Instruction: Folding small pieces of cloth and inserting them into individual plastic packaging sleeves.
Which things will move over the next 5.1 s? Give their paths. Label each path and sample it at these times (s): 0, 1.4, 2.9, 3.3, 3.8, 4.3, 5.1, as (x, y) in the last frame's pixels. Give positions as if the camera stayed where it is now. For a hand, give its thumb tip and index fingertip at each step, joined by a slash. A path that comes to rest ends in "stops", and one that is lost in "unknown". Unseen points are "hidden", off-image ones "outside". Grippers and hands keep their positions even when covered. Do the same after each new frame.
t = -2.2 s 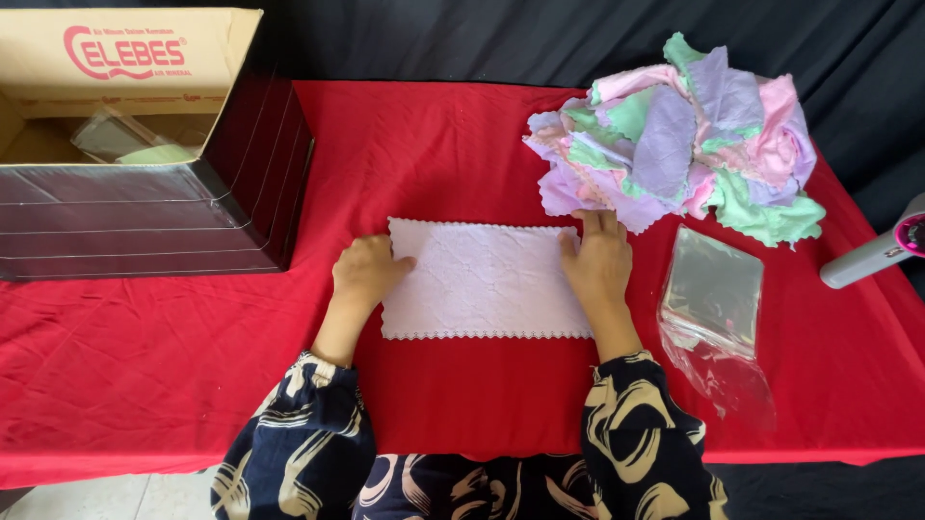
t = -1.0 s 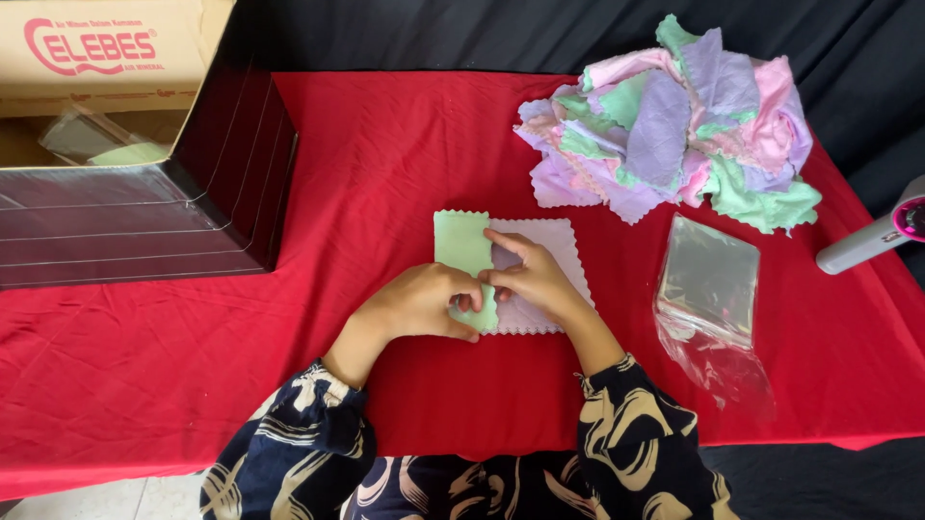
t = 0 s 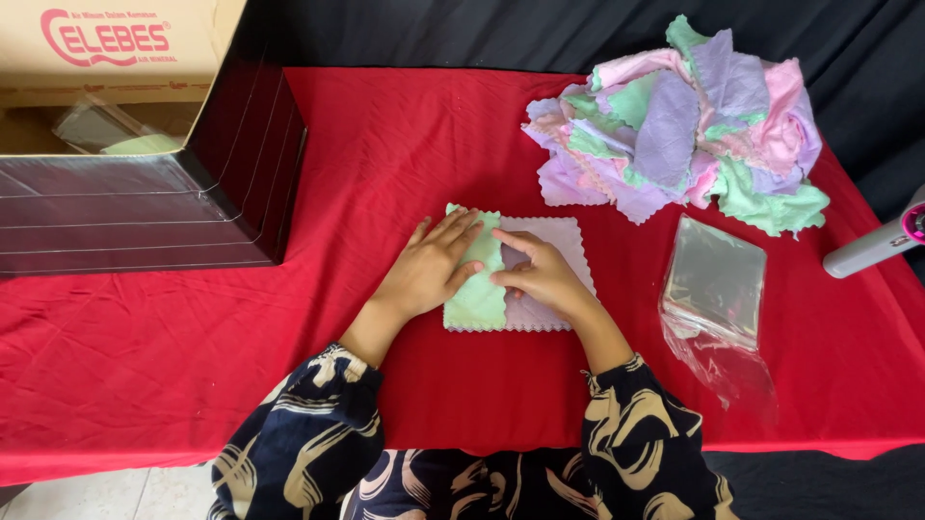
left hand: (480, 265)/(479, 230) (457, 251)/(456, 222) (481, 275)/(486, 247) (495, 339)/(489, 317) (497, 317)/(485, 318) (510, 317)/(498, 313) (498, 289)/(504, 258)
right hand: (491, 281)/(495, 230) (440, 297)/(459, 251) (563, 278)/(593, 271) (503, 247)/(506, 239) (492, 239)/(512, 234) (500, 215)/(511, 214) (514, 215)/(513, 207)

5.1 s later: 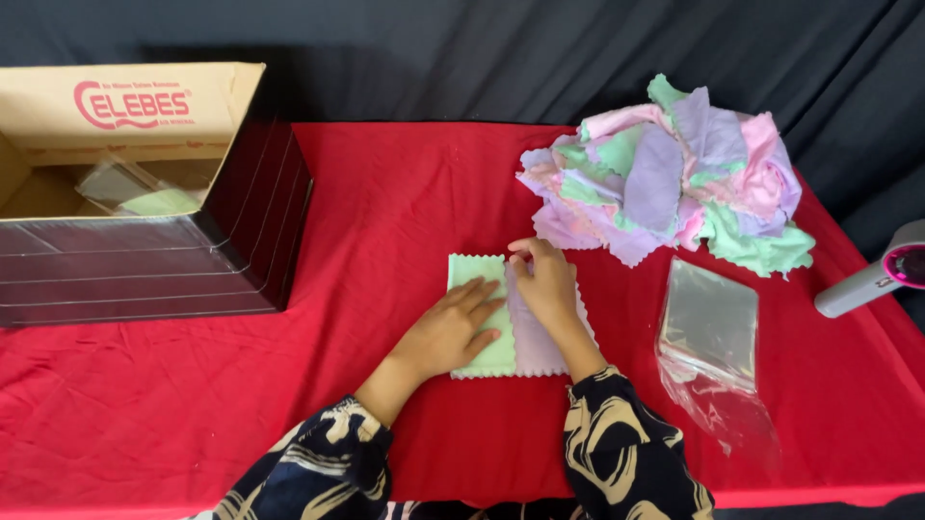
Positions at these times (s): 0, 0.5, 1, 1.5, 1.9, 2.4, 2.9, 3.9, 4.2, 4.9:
green and lilac cloth: (516, 318) (517, 318) (518, 316) (505, 318) (487, 309) stops
left hand: (497, 333)/(502, 302) (505, 334)/(470, 269) (511, 387)/(509, 310) (494, 294)/(497, 286) (471, 292)/(477, 270) (467, 286)/(469, 259) (459, 283)/(461, 258) (459, 263)/(456, 244) (461, 267)/(467, 258) (495, 312)/(516, 313)
right hand: (511, 260)/(510, 252) (495, 278)/(490, 256) (551, 267)/(583, 275) (531, 308)/(550, 274) (478, 354)/(469, 341) (473, 363)/(472, 365) (470, 369)/(471, 365) (463, 377)/(462, 374) (463, 375)/(461, 373) (540, 296)/(532, 288)

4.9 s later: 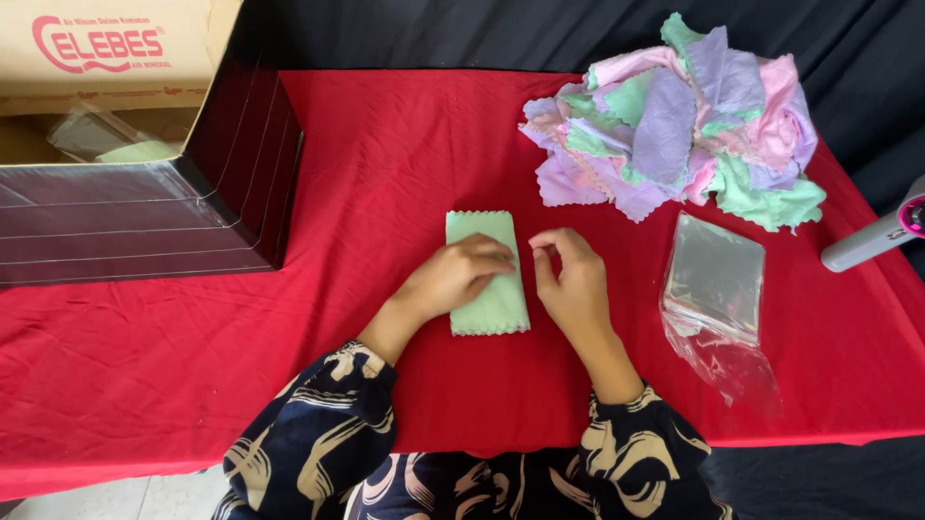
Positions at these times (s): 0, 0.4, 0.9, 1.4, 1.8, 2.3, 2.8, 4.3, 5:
green and lilac cloth: (486, 273) (485, 275) (484, 274) (485, 274) (485, 277) (483, 273) (486, 245) (493, 214) (494, 254)
left hand: (493, 270)/(515, 270) (523, 336)/(516, 250) (503, 330)/(485, 229) (503, 330)/(486, 231) (502, 334)/(486, 234) (476, 369)/(483, 320) (463, 241)/(462, 239) (458, 228)/(464, 226) (483, 285)/(482, 254)
right hand: (540, 252)/(532, 243) (526, 260)/(517, 253) (491, 280)/(479, 250) (484, 244)/(488, 211) (508, 316)/(485, 299) (516, 324)/(504, 313) (489, 256)/(507, 231) (523, 225)/(532, 227) (526, 256)/(521, 248)

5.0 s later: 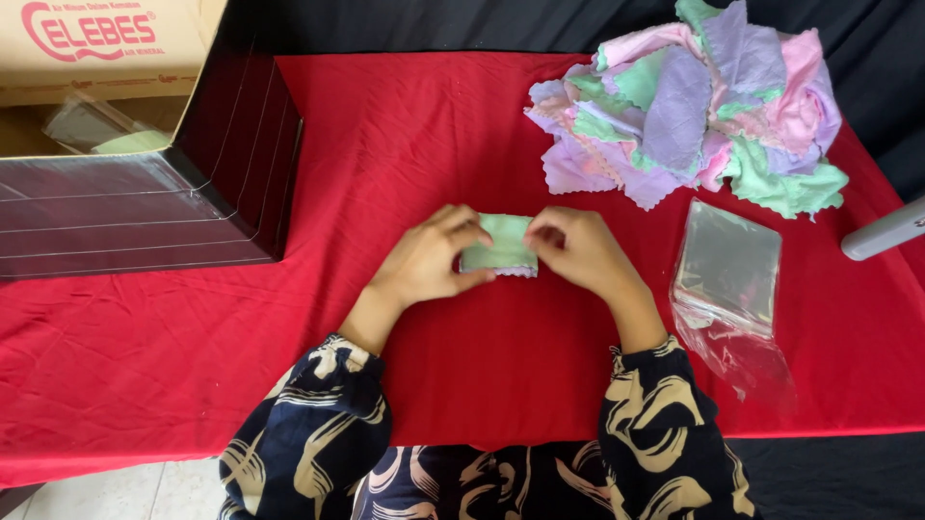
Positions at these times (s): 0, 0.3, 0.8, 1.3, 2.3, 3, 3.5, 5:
left hand: (488, 276)/(487, 244) (471, 238)/(472, 206) (473, 237)/(478, 214) (468, 236)/(474, 218) (501, 259)/(480, 212) (504, 266)/(522, 242) (513, 284)/(526, 245) (519, 282)/(524, 248)
right hand: (532, 245)/(527, 238) (530, 233)/(537, 219) (531, 230)/(532, 213) (524, 248)/(527, 222) (501, 244)/(519, 215) (542, 247)/(544, 207) (715, 406)/(711, 361) (644, 338)/(697, 351)

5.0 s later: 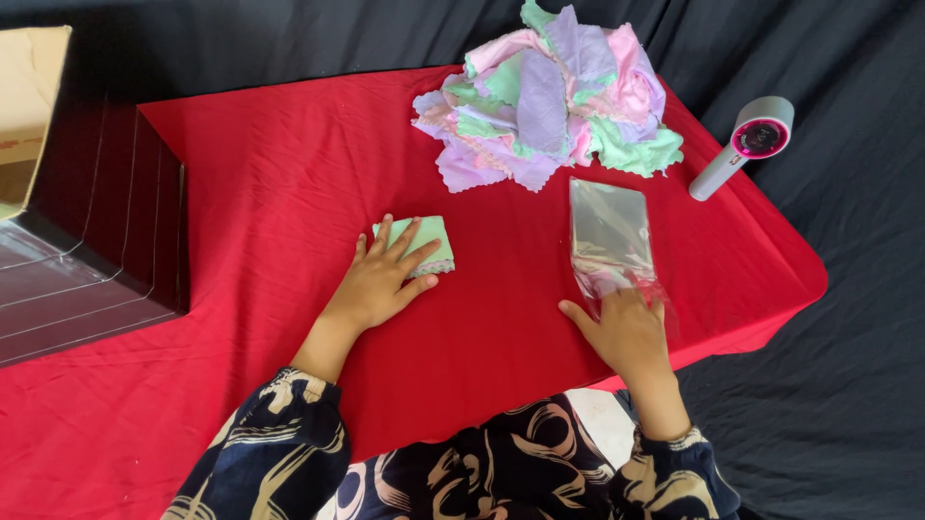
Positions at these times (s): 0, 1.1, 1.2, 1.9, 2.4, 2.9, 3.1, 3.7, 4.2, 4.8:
green and lilac cloth: (413, 246) (413, 246) (413, 246) (413, 246) (413, 246) (413, 246) (413, 246) (419, 252) (453, 222) (435, 225)
clear plastic sleeve: hidden hidden (613, 233) (565, 219) (414, 232) (379, 213) (373, 230) (351, 222) (353, 226) (343, 231)
left hand: (439, 278)/(438, 247) (439, 276)/(437, 247) (438, 276)/(437, 247) (430, 267)/(426, 213) (401, 243)/(379, 185) (338, 208)/(304, 179) (364, 229)/(296, 191) (332, 234)/(315, 201) (349, 243)/(356, 234) (364, 256)/(363, 252)
right hand: (558, 302)/(604, 302) (559, 294)/(602, 260) (568, 312)/(611, 272) (566, 234)/(572, 233) (438, 234)/(438, 172) (408, 225)/(398, 221) (404, 250)/(372, 238) (419, 244)/(425, 222) (461, 232)/(465, 222) (429, 223)/(450, 204)

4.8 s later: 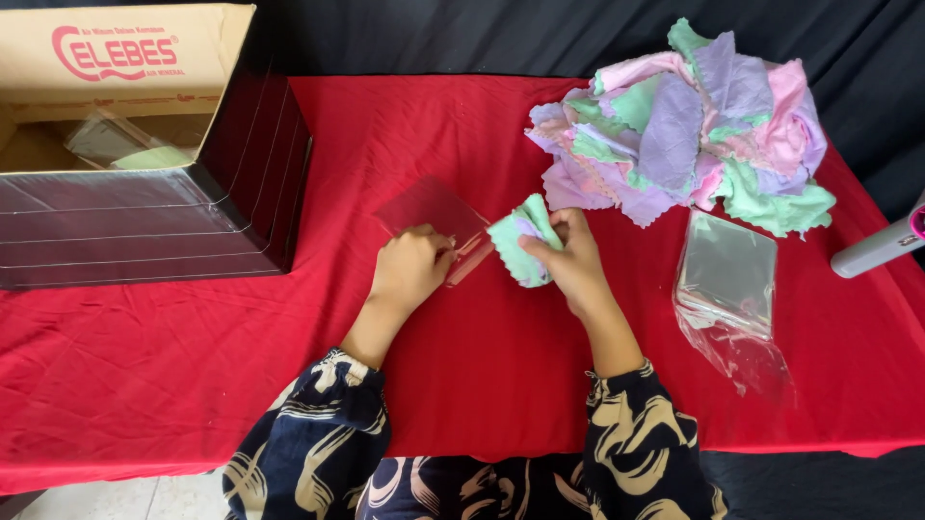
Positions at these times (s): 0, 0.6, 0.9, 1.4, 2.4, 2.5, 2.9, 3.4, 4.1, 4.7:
green and lilac cloth: (526, 241) (493, 248) (496, 250) (499, 228) (484, 242) (485, 243) (487, 244) (478, 246) (489, 235) (485, 215)
clear plastic sleeve: (435, 228) (435, 220) (433, 208) (442, 175) (447, 154) (449, 155) (454, 163) (432, 151) (448, 172) (440, 175)
left hand: (449, 256)/(449, 252) (451, 240)/(449, 236) (447, 232)/(446, 230) (468, 223)/(470, 216) (478, 237)/(492, 209) (477, 237)/(495, 211) (480, 244)/(502, 227) (449, 205)/(457, 189) (469, 220)/(461, 192) (479, 224)/(481, 219)
right hand: (521, 239)/(546, 223) (480, 254)/(504, 230) (479, 260)/(504, 231) (497, 228)/(506, 197) (503, 229)/(489, 208) (504, 227)/(495, 203) (513, 224)/(501, 212) (504, 224)/(488, 215) (509, 225)/(523, 217) (497, 232)/(507, 216)

